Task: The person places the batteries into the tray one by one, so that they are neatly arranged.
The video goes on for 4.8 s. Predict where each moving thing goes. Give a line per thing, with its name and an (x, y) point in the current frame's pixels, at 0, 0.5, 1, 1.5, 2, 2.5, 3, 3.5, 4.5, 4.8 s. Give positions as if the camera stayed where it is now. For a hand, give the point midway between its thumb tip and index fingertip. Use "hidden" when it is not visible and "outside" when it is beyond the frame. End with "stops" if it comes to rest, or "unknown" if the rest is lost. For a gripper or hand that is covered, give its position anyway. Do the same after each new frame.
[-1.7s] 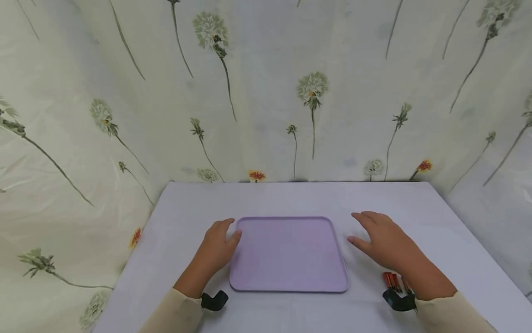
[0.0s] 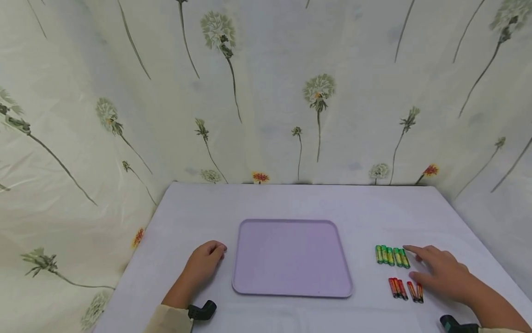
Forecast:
green AA battery: (405, 258) (406, 260) (408, 261) (403, 252) (380, 244) (359, 239) (336, 241) (314, 244) (283, 246) (275, 247)
left hand: (236, 246) (237, 247) (245, 254) stops
right hand: (409, 258) (408, 258) (411, 258) (406, 250) (383, 242) (364, 235) (343, 236) (323, 241) (294, 245) (287, 245)

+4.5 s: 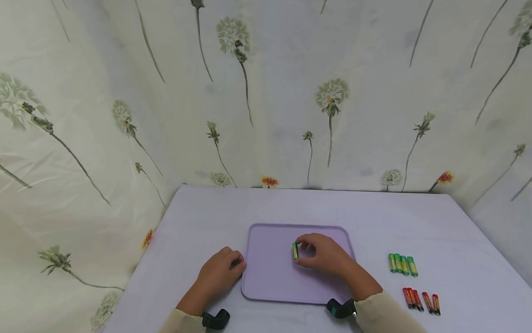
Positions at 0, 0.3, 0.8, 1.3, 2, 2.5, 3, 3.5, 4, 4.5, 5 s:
green AA battery: (295, 251) (287, 252) (278, 251) (265, 254) (250, 254) (249, 253) (352, 262) stops
right hand: (304, 250) (297, 251) (287, 251) (275, 254) (261, 254) (260, 254) (269, 250) (289, 240) (315, 232) (346, 229) (372, 236)

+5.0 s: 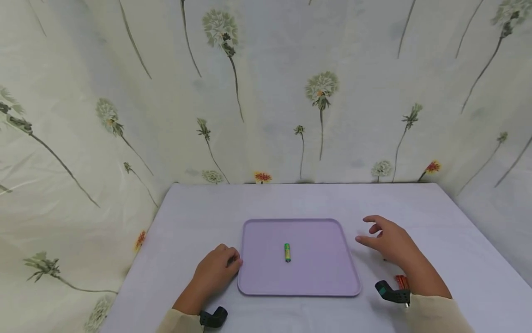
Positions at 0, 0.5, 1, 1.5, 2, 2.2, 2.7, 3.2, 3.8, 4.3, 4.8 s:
green AA battery: (288, 253) (288, 253) (288, 253) (288, 253) (288, 253) (288, 253) (288, 253) (288, 253) (288, 253) (288, 253) (332, 249)
green AA battery: (404, 254) (404, 254) (404, 254) (404, 253) (405, 255) (405, 254) (407, 248) (383, 243) (356, 251) (353, 254) (348, 253)
right hand: (365, 227) (394, 233) (407, 247) (405, 252) (407, 253) (407, 253) (409, 248) (387, 242) (360, 251) (358, 254) (353, 255)

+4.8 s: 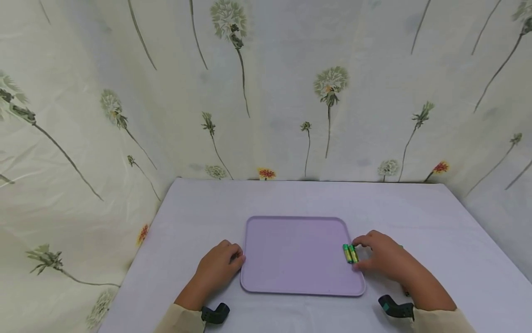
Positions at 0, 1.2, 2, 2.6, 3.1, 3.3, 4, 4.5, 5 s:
green AA battery: (347, 253) (321, 253) (300, 252) (285, 252) (275, 251) (271, 252) (253, 251) (247, 250) (247, 251)
green AA battery: (353, 253) (326, 253) (306, 252) (291, 251) (281, 251) (276, 251) (258, 253) (251, 253) (252, 254)
right hand: (358, 254) (333, 253) (313, 252) (300, 252) (290, 252) (285, 253) (268, 253) (261, 254) (261, 254)

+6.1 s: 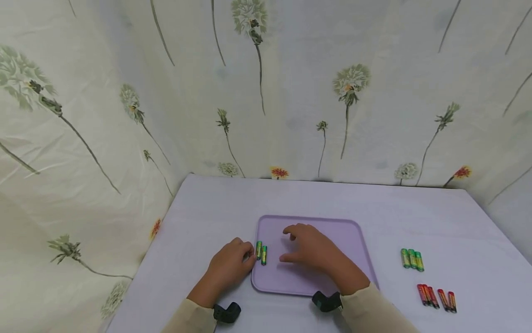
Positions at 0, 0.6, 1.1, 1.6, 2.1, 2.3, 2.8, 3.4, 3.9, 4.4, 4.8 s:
green AA battery: (420, 261) (420, 261) (420, 261) (420, 261) (420, 261) (420, 261) (422, 263) (423, 263) (426, 261) (420, 255) (409, 249)
right hand: (291, 243) (343, 225) (388, 234) (414, 253) (417, 259) (418, 259) (420, 259) (419, 259) (422, 258) (417, 253) (405, 247)

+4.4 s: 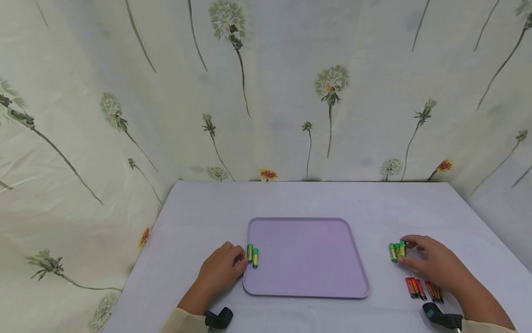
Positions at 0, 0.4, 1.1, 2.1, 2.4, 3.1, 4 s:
green AA battery: (403, 249) (392, 243) (361, 235) (327, 236) (314, 241) (296, 245) (275, 248)
right hand: (403, 246) (392, 241) (363, 233) (333, 236) (321, 241) (304, 244) (284, 250)

